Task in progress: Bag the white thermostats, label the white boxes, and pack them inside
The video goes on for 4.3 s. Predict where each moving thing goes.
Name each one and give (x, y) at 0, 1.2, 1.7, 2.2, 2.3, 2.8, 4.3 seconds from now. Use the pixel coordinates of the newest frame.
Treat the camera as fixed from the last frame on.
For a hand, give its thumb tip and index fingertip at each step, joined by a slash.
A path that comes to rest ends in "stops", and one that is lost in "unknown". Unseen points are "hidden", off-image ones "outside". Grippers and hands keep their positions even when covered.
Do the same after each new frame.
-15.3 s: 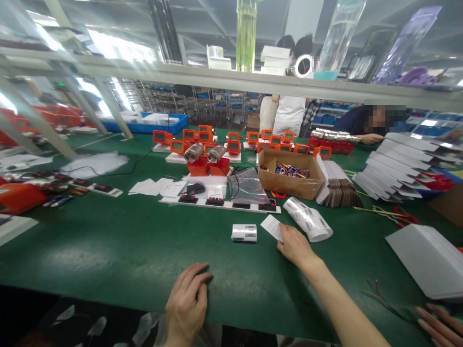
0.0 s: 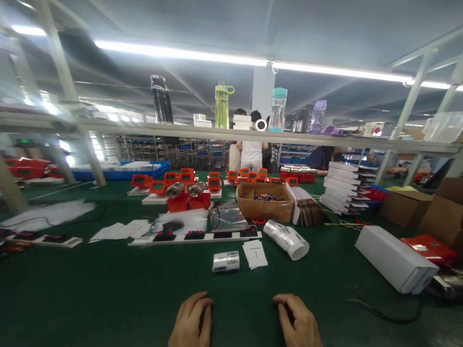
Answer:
white thermostat: hidden outside outside outside outside (69, 336) hidden
white thermostat: hidden outside outside outside (43, 311) (57, 304) (170, 344)

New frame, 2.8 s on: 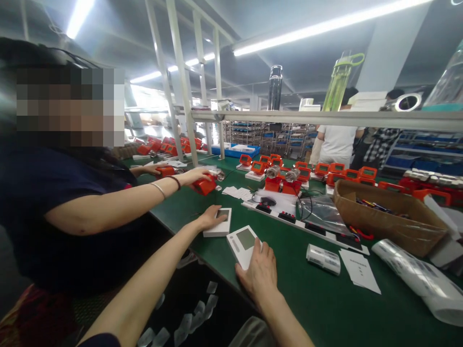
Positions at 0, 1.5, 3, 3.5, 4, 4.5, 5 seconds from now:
white thermostat: (246, 246) hidden hidden (380, 330) stops
white thermostat: (218, 221) (290, 293) (290, 275) stops
orange motorized valve with metal fitting: (208, 182) (208, 182) (243, 219) (272, 200) hidden hidden hidden
orange motorized valve with metal fitting: (167, 172) (167, 172) (222, 218) (230, 204) (353, 185) outside outside
left hand: (225, 216)/(223, 209) (272, 280)/(270, 257) (211, 223)/(227, 203) (231, 214)/(231, 193) (391, 232)/(368, 171) outside outside
right hand: (242, 265)/(258, 239) (322, 292)/(315, 265) (241, 226)/(254, 216) (258, 218)/(272, 196) outside unknown

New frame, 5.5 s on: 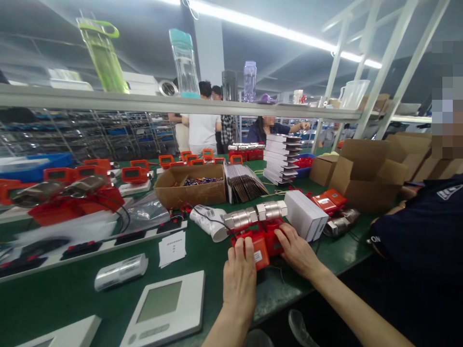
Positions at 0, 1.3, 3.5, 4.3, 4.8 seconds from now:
orange motorized valve with metal fitting: (274, 228) (274, 236) (255, 236) stops
clear plastic bag: hidden hidden (73, 236) (45, 203) (80, 290)
left hand: (240, 261)/(248, 238) (237, 268)/(247, 262) (91, 234)/(89, 228) (24, 190)/(35, 195) (51, 284)/(78, 275)
right hand: (285, 243)/(275, 232) (272, 248)/(281, 237) unknown

